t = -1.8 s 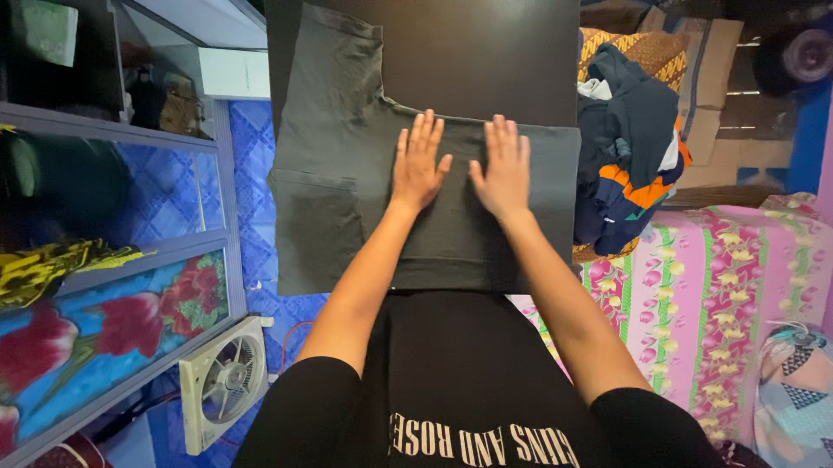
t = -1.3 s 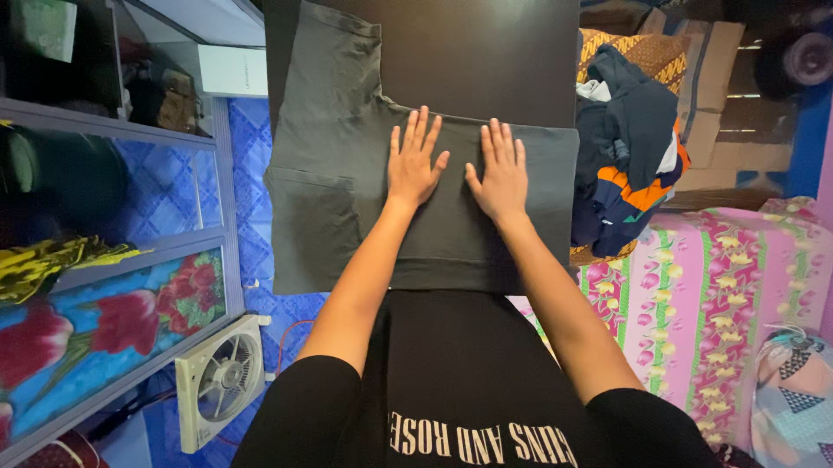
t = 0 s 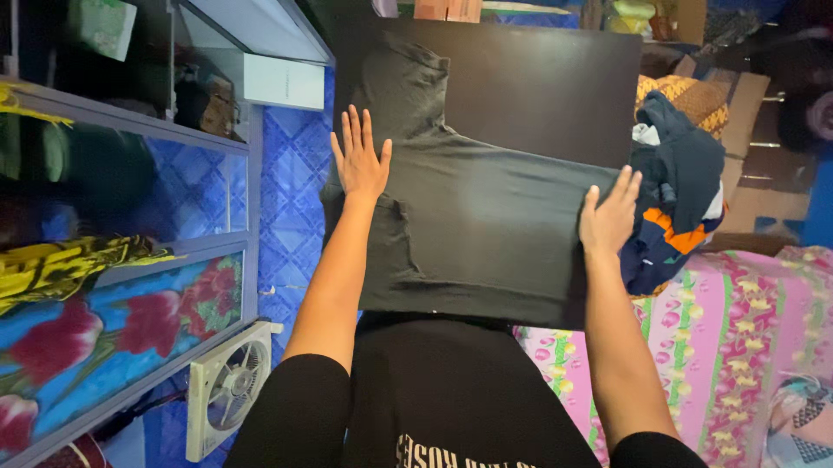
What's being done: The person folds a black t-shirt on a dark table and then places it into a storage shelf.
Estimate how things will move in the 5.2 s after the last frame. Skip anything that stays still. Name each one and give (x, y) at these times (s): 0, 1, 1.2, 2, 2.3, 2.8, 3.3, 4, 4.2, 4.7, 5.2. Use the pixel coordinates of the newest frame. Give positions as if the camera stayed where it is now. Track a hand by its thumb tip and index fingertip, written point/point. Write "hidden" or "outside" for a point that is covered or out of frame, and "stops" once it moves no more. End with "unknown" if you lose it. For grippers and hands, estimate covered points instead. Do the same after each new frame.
black t-shirt: (456, 218) (469, 215) (465, 213) (467, 215) (468, 217) (469, 219) (465, 220) (486, 225) (490, 229) (490, 242) (488, 244)
left hand: (389, 141)/(363, 109) (412, 183)/(376, 144) (412, 183)/(376, 143) (411, 184)/(375, 143) (410, 182)/(372, 141) (410, 182)/(374, 141) (411, 185)/(376, 144) (369, 159)/(365, 155) (335, 138)/(368, 149) (334, 124)/(349, 133) (349, 150)/(343, 152)
right hand: (593, 188)/(632, 166) (448, 93)/(454, 71) (426, 78)/(435, 43) (428, 62)/(434, 51) (425, 53)/(432, 47) (406, 65)/(416, 50) (386, 81)/(392, 68) (378, 158)/(388, 148) (367, 171)/(369, 159) (345, 240)/(341, 229) (348, 277)/(342, 267)

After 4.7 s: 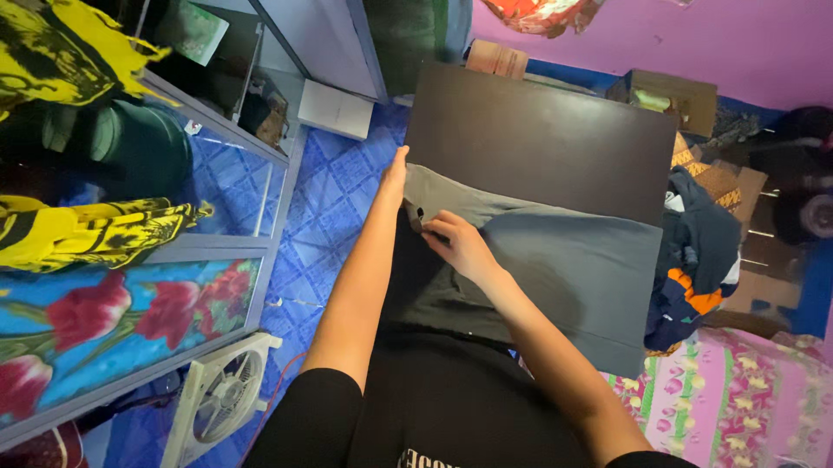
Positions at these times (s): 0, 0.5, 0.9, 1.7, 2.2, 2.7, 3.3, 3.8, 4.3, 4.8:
left hand: (406, 143)/(414, 154) (414, 168)/(407, 170) (411, 175)/(402, 172) (405, 177)/(396, 171) (394, 196)/(382, 193) (397, 272)/(386, 268) (399, 287)/(388, 274) (398, 295)/(388, 279) (408, 291)/(404, 278) (499, 270)/(494, 257)
right hand: (427, 239)/(425, 228) (419, 274)/(415, 264) (419, 290)/(407, 280) (414, 306)/(404, 296) (448, 303)/(451, 300) (451, 299)/(461, 301) (459, 303)/(468, 305) (461, 304)/(470, 303) (505, 295)/(511, 295) (622, 277)/(628, 280)

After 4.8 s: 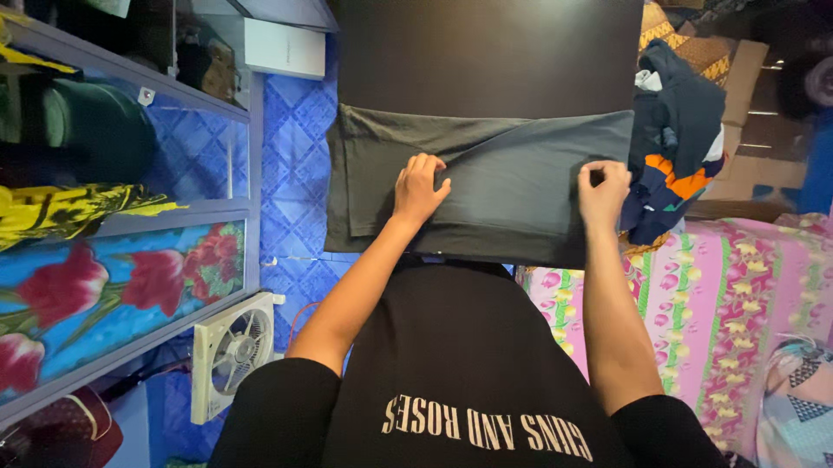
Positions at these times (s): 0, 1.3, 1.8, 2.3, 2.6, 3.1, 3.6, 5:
left hand: (449, 182)/(440, 168) (502, 147)/(498, 140) (500, 155)/(500, 146) (522, 153)/(519, 143) (519, 162)/(519, 152) (514, 167)/(513, 159) (492, 168)/(487, 155) (361, 207)/(354, 219)
right hand: (583, 170)/(590, 171) (632, 121)/(636, 108) (644, 138)/(646, 140) (647, 145)/(651, 140) (656, 158)/(668, 143) (658, 179)/(659, 166) (653, 186)/(644, 186) (472, 214)/(474, 206)

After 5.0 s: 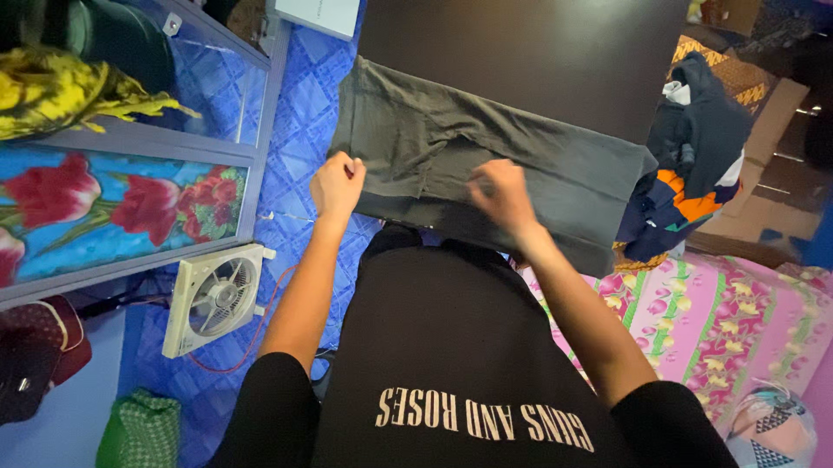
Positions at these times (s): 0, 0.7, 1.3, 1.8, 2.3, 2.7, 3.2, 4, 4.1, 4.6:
left hand: (360, 160)/(351, 171) (352, 174)/(339, 174) (352, 174)/(339, 167) (443, 147)/(439, 131) (462, 138)/(461, 127) (463, 138)/(461, 131) (482, 138)/(479, 130) (483, 134)/(480, 126) (488, 141)/(484, 130) (491, 145)/(489, 132)
right hand: (469, 186)/(473, 178) (415, 198)/(413, 189) (448, 200)/(450, 192) (630, 197)/(638, 198) (642, 186)/(640, 184) (664, 187)/(666, 186) stops

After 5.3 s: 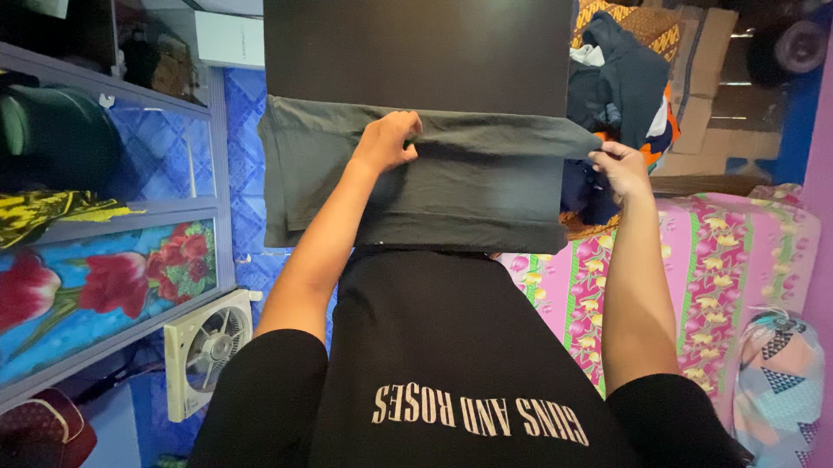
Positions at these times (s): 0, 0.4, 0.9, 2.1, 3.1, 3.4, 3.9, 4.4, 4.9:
black t-shirt: (418, 175) (417, 176) (417, 175) (414, 171) (410, 155) stops
left hand: (413, 147)/(412, 132) (414, 137)/(411, 126) (416, 146)/(414, 135) (337, 123)/(307, 92) (343, 114)/(331, 95) (372, 132)/(367, 114) (365, 129)/(361, 120) (369, 126)/(366, 113) (377, 123)/(372, 110)
right hand: (592, 154)/(594, 148) (599, 143)/(599, 140) (589, 142)/(591, 144) (530, 140)/(563, 109) (476, 127)/(487, 104) (415, 133)/(418, 112) (388, 133)/(388, 115) (389, 126)/(386, 112) (390, 125)/(387, 115)

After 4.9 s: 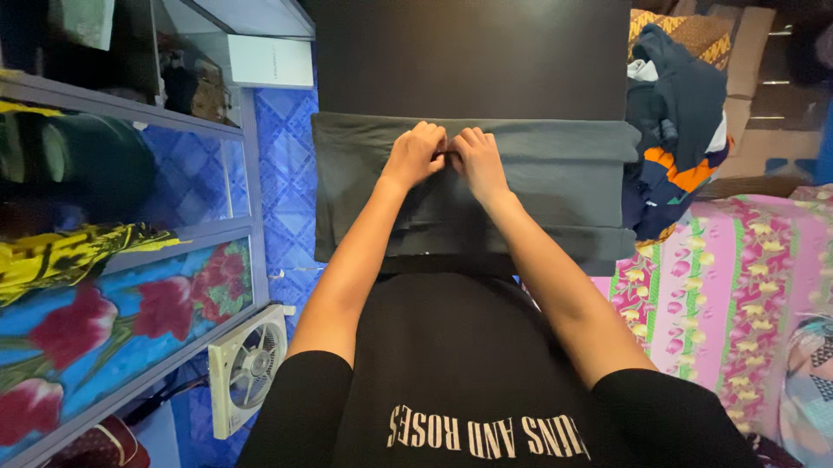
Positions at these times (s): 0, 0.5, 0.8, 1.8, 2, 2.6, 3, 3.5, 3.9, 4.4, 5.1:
left hand: (441, 157)/(439, 145) (431, 159)/(432, 149) (433, 159)/(431, 149) (404, 135)/(396, 114) (372, 130)/(342, 106) (361, 128)/(324, 106) (436, 135)/(423, 96) (426, 141)/(426, 105) (367, 129)/(344, 98) (356, 124)/(317, 104) (431, 187)/(412, 157)
right hand: (453, 158)/(452, 149) (505, 166)/(505, 151) (515, 160)/(517, 150) (554, 151)/(572, 127) (573, 143)/(612, 112) (591, 137)/(632, 111) (488, 141)/(508, 102) (469, 156)/(484, 119) (539, 149)/(568, 114) (600, 135)/(637, 117) (553, 201)/(576, 171)

